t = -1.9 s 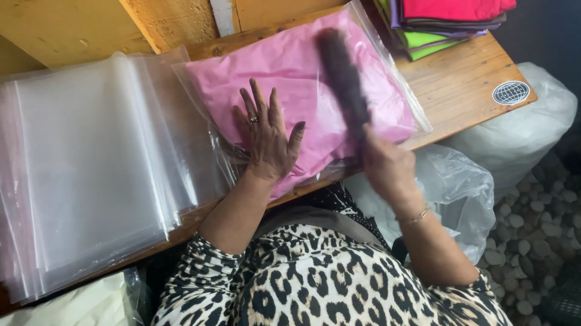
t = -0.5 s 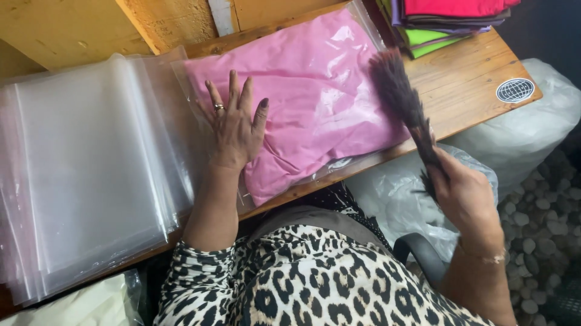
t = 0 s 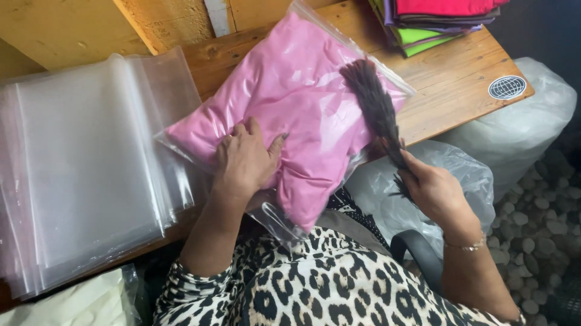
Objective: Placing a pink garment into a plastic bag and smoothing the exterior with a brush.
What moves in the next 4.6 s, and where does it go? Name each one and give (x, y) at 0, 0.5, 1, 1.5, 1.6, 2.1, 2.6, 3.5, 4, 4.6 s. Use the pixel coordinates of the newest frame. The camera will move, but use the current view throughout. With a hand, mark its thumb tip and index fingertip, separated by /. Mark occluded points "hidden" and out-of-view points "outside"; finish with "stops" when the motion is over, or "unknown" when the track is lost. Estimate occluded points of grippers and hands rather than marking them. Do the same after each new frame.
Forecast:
pink garment in clear plastic bag: (289, 113) (285, 126) (287, 124) (282, 125) (281, 127) (281, 124) (281, 127) (289, 114) (296, 124) (294, 117)
dark brown brush: (379, 113) (320, 71) (304, 122) (399, 60) (362, 68) (322, 102) (338, 99) (324, 41) (419, 93) (340, 82)
left hand: (284, 131)/(251, 117) (346, 206)/(319, 160) (286, 139)/(266, 114) (279, 135)/(256, 104) (280, 138)/(256, 107) (288, 140)/(263, 105) (295, 133)/(270, 101) (314, 125)/(284, 91) (279, 121)/(251, 96) (277, 124)/(252, 96)
right hand: (403, 172)/(397, 149) (345, 103)/(335, 92) (347, 178)/(339, 146) (410, 131)/(414, 107) (381, 145)/(378, 120) (360, 150)/(358, 121) (364, 154)/(359, 126) (343, 91)/(340, 67) (426, 124)/(428, 109) (361, 131)/(359, 107)

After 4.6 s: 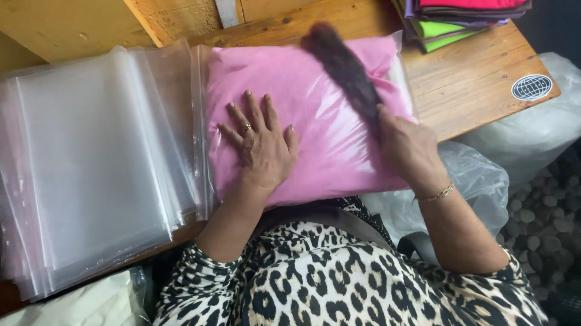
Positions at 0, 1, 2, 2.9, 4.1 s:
pink garment in clear plastic bag: (306, 120) (304, 127) (299, 130) (306, 129) (308, 127)
dark brown brush: (356, 83) (229, 134) (386, 77) (308, 135) (349, 105)
left hand: (289, 128)/(263, 97) (289, 142)/(251, 88) (298, 125)/(268, 93) (299, 123)/(268, 95) (302, 122)/(276, 102)
right hand: (376, 135)/(374, 110) (298, 163)/(296, 154) (389, 120)/(393, 108) (355, 183)/(343, 155) (375, 171)/(368, 144)

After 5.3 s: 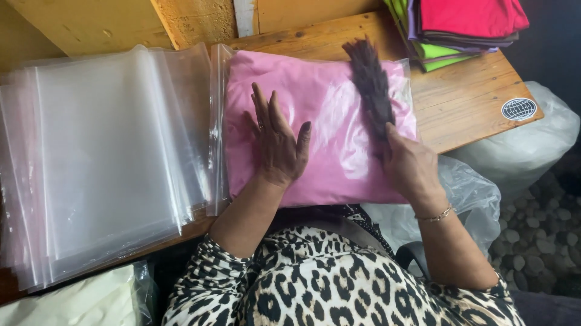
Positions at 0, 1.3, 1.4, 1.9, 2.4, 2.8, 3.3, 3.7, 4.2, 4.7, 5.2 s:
pink garment in clear plastic bag: (319, 129) (320, 132) (324, 129) (323, 129) (293, 133) (305, 137) stops
dark brown brush: (375, 98) (374, 101) (325, 125) (412, 94) (327, 140) (300, 169) (344, 53) (302, 68) (292, 120) (331, 89) (391, 90)
left hand: (309, 124)/(274, 91) (308, 126)/(280, 90) (309, 125)/(280, 91) (320, 143)/(290, 115) (301, 123)/(266, 97) (308, 140)/(293, 105) (323, 158)/(282, 108) (319, 163)/(284, 112) (321, 160)/(289, 134) (323, 160)/(288, 116) (323, 160)/(283, 110)
right hand: (383, 151)/(382, 127) (388, 155)/(386, 130) (371, 177)/(360, 151) (419, 133)/(427, 129) (373, 195)/(368, 184) (367, 182)/(352, 166) (383, 103)/(378, 86) (340, 85)/(334, 82) (346, 146)/(338, 134) (365, 154)/(363, 135) (398, 132)/(400, 109)

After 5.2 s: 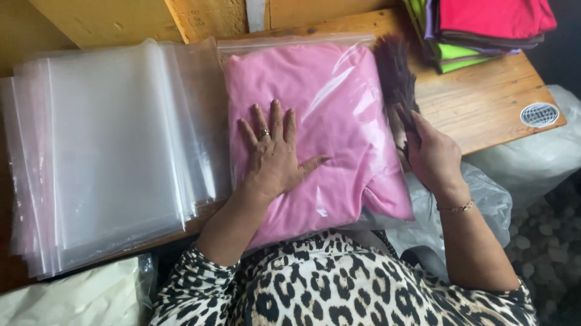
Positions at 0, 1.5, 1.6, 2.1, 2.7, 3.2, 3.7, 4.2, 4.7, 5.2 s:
pink garment in clear plastic bag: (309, 139) (320, 126) (321, 126) (316, 126) (316, 122) (320, 121) (320, 123) (319, 128) stops
dark brown brush: (400, 93) (347, 127) (350, 116) (403, 79) (323, 80) (317, 95) (298, 122) (409, 87) (378, 100) (335, 121)
left hand: (326, 163)/(288, 111) (296, 123)/(297, 71) (310, 137)/(288, 86) (325, 163)/(292, 123) (324, 167)/(293, 128) (324, 167)/(294, 128) (328, 165)/(299, 137) (327, 166)/(295, 126) (326, 167)/(296, 128) (327, 168)/(297, 132)
right hand: (406, 137)/(409, 113) (383, 184)/(382, 174) (384, 176)/(381, 157) (417, 114)/(412, 100) (357, 109)/(347, 100) (358, 134)/(348, 115) (357, 155)/(343, 138) (426, 123)/(428, 110) (409, 153)/(406, 137) (383, 169)/(377, 156)

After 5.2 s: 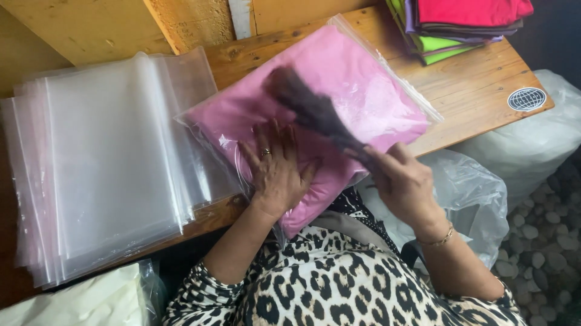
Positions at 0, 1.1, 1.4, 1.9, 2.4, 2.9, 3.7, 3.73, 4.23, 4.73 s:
pink garment in clear plastic bag: (307, 125) (306, 127) (307, 123) (306, 124) (309, 123) (309, 123) (302, 131) (301, 131) (298, 134) (300, 140)
dark brown brush: (322, 118) (396, 87) (345, 109) (408, 89) (345, 90) (303, 138) (323, 98) (331, 86) (400, 66) (385, 87)
left hand: (318, 165)/(288, 131) (320, 161)/(288, 124) (321, 160)/(289, 123) (321, 159)/(290, 124) (320, 159)/(289, 124) (315, 169)/(284, 150) (314, 145)/(283, 119) (313, 145)/(282, 119) (270, 120)/(236, 91) (255, 109)/(238, 113)
right hand: (373, 162)/(365, 149) (413, 131)/(415, 121) (382, 159)/(379, 145) (425, 130)/(426, 120) (384, 137)/(379, 120) (359, 162)/(346, 148) (366, 148)/(358, 116) (372, 137)/(367, 111) (402, 112)/(419, 116) (348, 169)/(349, 161)

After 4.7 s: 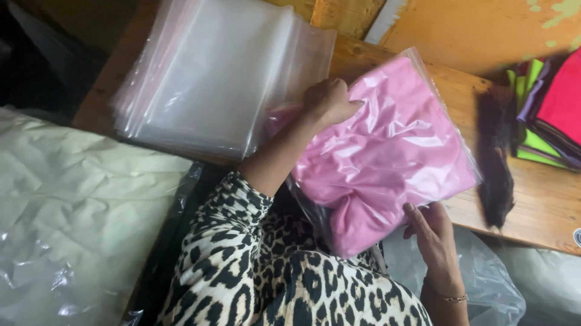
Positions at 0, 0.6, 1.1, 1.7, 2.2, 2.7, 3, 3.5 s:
pink garment in clear plastic bag: (379, 154) (382, 132) (369, 143) (237, 100) (136, 143) (154, 126) (164, 137) (178, 113)
left hand: (360, 104)/(342, 98) (343, 120)/(319, 99) (344, 124)/(320, 119) (95, 146)/outside outside outside (46, 176)/outside (193, 154)/(157, 136)
right hand: (407, 205)/(409, 199) (448, 187)/(462, 177) (432, 198)/(439, 189) (357, 96)/(363, 39) (267, 169)/(246, 112) (287, 123)/(279, 95) (280, 149)/(277, 86) (286, 176)/(264, 141)

